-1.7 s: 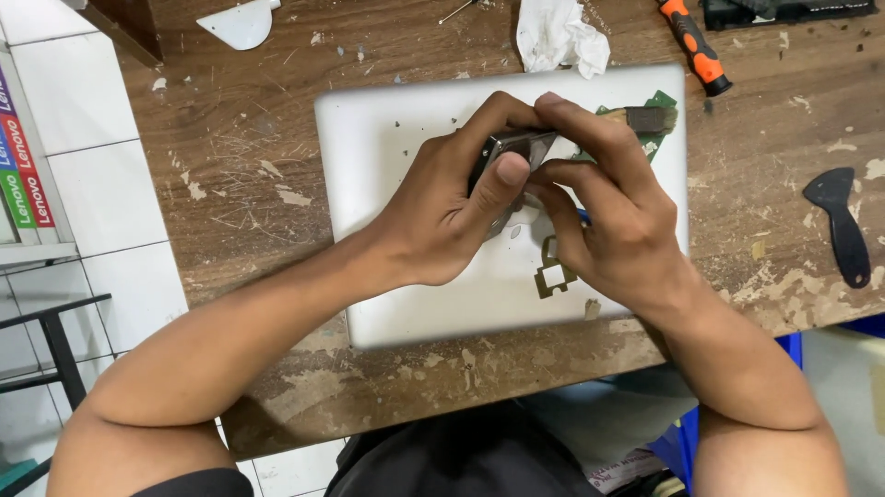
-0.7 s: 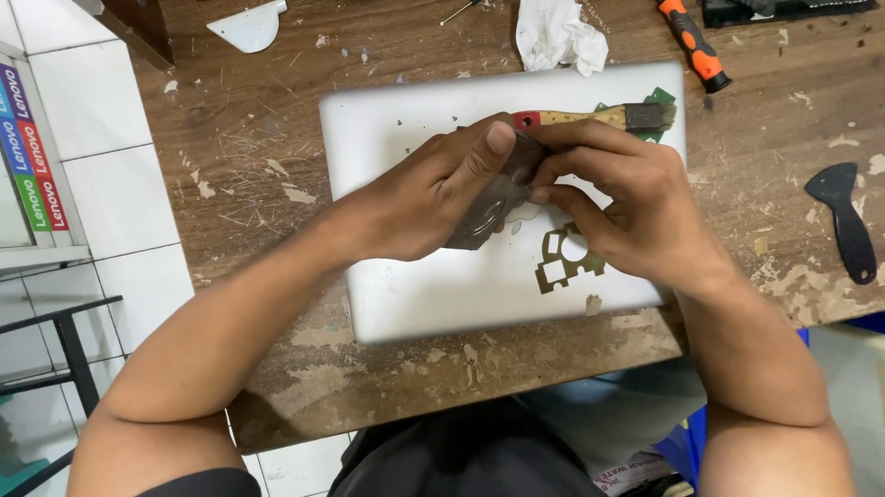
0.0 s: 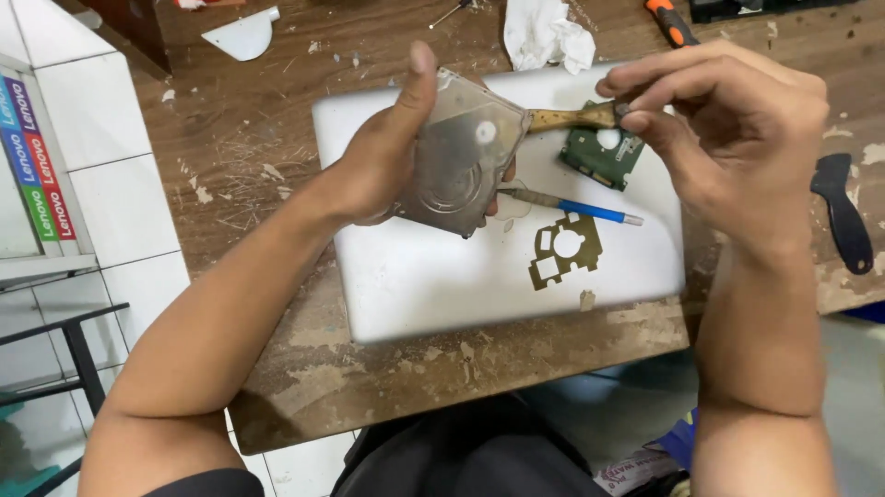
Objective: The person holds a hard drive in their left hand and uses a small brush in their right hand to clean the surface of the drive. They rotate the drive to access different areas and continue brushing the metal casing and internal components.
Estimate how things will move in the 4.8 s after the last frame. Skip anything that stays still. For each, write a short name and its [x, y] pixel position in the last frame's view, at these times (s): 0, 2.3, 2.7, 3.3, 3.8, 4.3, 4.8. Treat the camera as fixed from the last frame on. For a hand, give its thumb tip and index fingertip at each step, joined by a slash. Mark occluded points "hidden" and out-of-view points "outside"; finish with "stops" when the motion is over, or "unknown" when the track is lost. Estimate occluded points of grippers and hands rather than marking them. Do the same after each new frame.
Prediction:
left hand: [417, 48]/[515, 140] [405, 49]/[516, 119] [393, 45]/[515, 132] [392, 74]/[510, 68] [392, 74]/[525, 119] [389, 71]/[530, 102] [381, 71]/[527, 87]

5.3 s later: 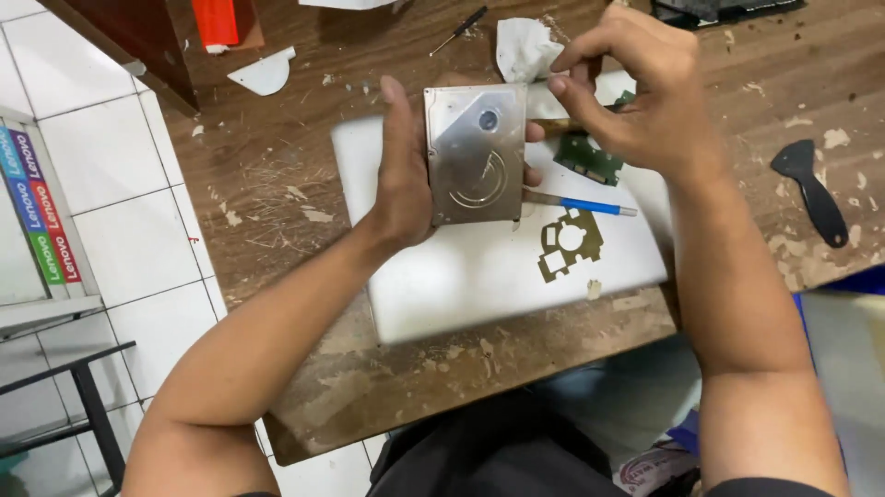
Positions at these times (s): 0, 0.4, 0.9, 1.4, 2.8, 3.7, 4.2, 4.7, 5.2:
silver hard drive: [476, 153] [493, 168] [504, 180] [503, 186] [468, 144] [477, 149] [470, 146] stops
blue-handled craft knife: [577, 203] [577, 203] [577, 203] [577, 203] [609, 164] [590, 174] [574, 178] stops
left hand: [387, 84]/[512, 88] [410, 105]/[518, 107] [424, 108]/[530, 120] [419, 90]/[546, 129] [399, 112]/[478, 74] [433, 150]/[489, 94] [420, 146]/[478, 84] [397, 122]/[476, 78] [401, 121]/[474, 81]
right hand: [551, 65]/[563, 71] [565, 137]/[559, 91] [559, 154]/[538, 121] [571, 167]/[542, 136] [572, 138]/[574, 130] [540, 146]/[537, 141] [521, 146]/[541, 155] [520, 151]/[536, 140] [519, 145]/[538, 144]

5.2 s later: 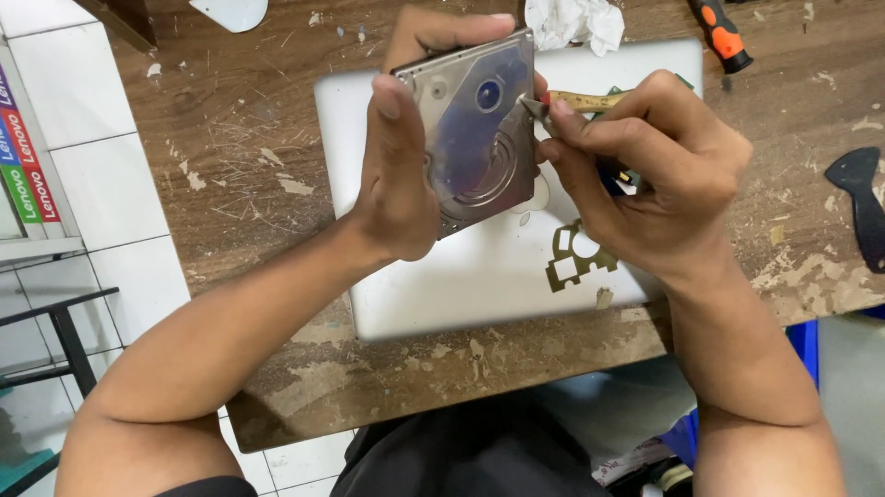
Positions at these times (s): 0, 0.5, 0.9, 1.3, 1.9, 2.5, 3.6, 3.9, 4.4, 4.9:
silver hard drive: [473, 133] [476, 133] [486, 139] [497, 144] [487, 144] [472, 174] [478, 160] [491, 151] [489, 145] [493, 151]
blue-handled craft knife: [608, 171] [600, 178] [622, 165] hidden hidden hidden [645, 185] [643, 177] [640, 168] [637, 159]
left hand: [384, 89]/[493, 40] [404, 106]/[496, 41] [405, 63]/[515, 49] [421, 65]/[526, 61] [445, 39]/[536, 75] [484, 44]/[556, 174] [444, 13]/[551, 119] [434, 30]/[559, 107] [413, 73]/[527, 61] [418, 104]/[528, 66]
right hand: [540, 127]/[564, 129] [546, 136]/[595, 75] [560, 129]/[587, 72] [576, 118]/[557, 97] [593, 125]/[540, 119] [584, 181]/[525, 176] [580, 181]/[557, 128] [569, 166]/[570, 118] [567, 117]/[553, 98] [554, 126]/[587, 74]

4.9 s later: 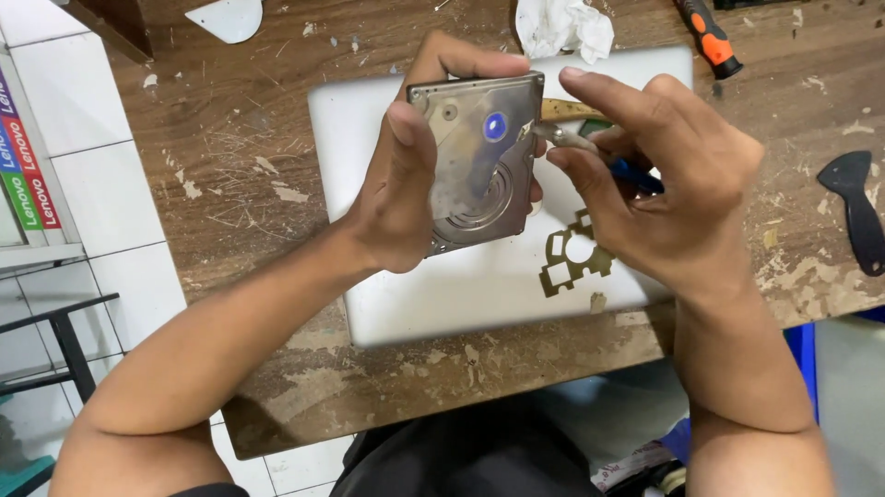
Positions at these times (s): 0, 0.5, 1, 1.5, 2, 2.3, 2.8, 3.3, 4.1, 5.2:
silver hard drive: [478, 163] [492, 175] [487, 169] [481, 162] [473, 151] [469, 155] [480, 154] [482, 156] stops
blue-handled craft knife: [625, 167] [646, 146] [637, 153] [610, 169] [613, 151] [601, 163] [616, 162] [606, 168] [614, 154] [617, 156]
left hand: [400, 121]/[514, 79] [426, 135]/[527, 100] [424, 144]/[514, 96] [420, 173]/[494, 88] [404, 123]/[488, 70] [401, 122]/[488, 73] [435, 160]/[497, 80] [445, 180]/[489, 92] [423, 144]/[498, 81] [419, 119]/[507, 81]
right hand: [543, 135]/[574, 84] [556, 142]/[592, 84] [547, 141]/[569, 103] [533, 139]/[564, 138] [538, 118]/[571, 113] [546, 117]/[575, 114] [541, 127]/[567, 121] [534, 129]/[561, 125] [558, 122]/[580, 114] [573, 109]/[579, 128]

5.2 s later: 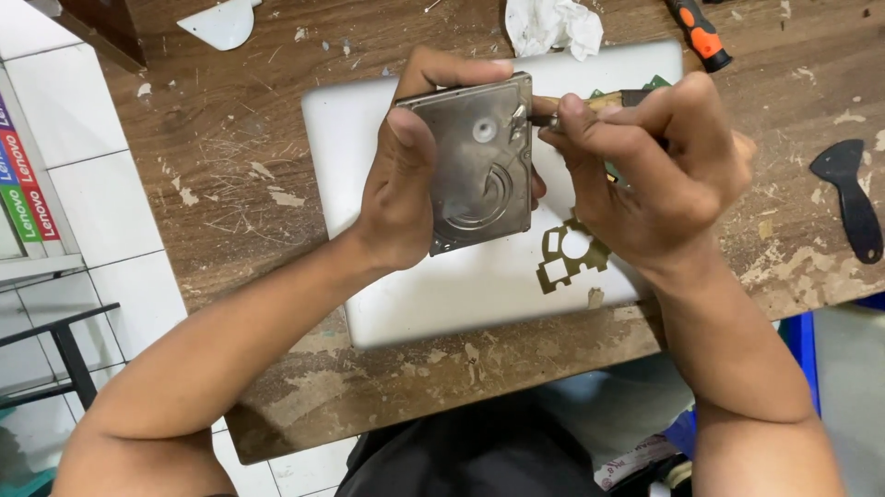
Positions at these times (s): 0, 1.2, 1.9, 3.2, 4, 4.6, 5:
silver hard drive: [473, 163] [473, 207] [471, 221] [493, 178] [489, 171] [500, 186] [492, 179]
blue-handled craft knife: [608, 152] hidden hidden [642, 159] stops
left hand: [410, 121]/[497, 81] [465, 60]/[536, 113] [469, 72]/[561, 200] [428, 198]/[557, 95] [428, 102]/[557, 119] [450, 178]/[560, 120] [441, 149]/[556, 109]
right hand: [564, 107]/[571, 126] [628, 184]/[542, 193] [573, 220]/[544, 220] [555, 145]/[594, 143] [586, 121]/[570, 122] [566, 146]/[576, 122] [576, 123]/[561, 121]

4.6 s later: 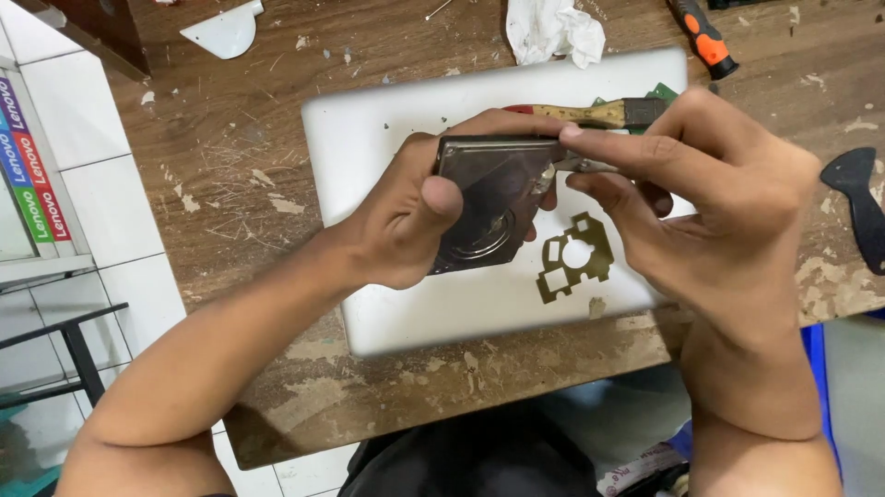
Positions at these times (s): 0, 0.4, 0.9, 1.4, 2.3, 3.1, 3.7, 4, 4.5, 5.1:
silver hard drive: [494, 200] [486, 192] [482, 195] [487, 191] [486, 205] [492, 208] [495, 212] [498, 209] [504, 219] [498, 229]
blue-handled craft knife: [639, 177] [637, 175] [655, 163] [652, 167] [660, 167] [669, 163] [697, 161] [668, 162] [674, 152] [684, 147]
left hand: [439, 195]/[558, 131] [429, 167]/[554, 120] [402, 149]/[558, 120] [440, 194]/[557, 119] [439, 184]/[564, 138] [470, 208]/[569, 152] [472, 192]/[569, 166] [484, 199]/[571, 161] [503, 195]/[577, 172] [494, 183]/[553, 213]
right hand: [565, 157]/[575, 132] [576, 133]/[559, 132] [569, 156]/[617, 174] [554, 158]/[622, 151] [572, 165]/[637, 191] [580, 188]/[634, 148] [579, 183]/[652, 218] [565, 181]/[627, 152] [567, 178]/[603, 169] [574, 172]/[616, 202]

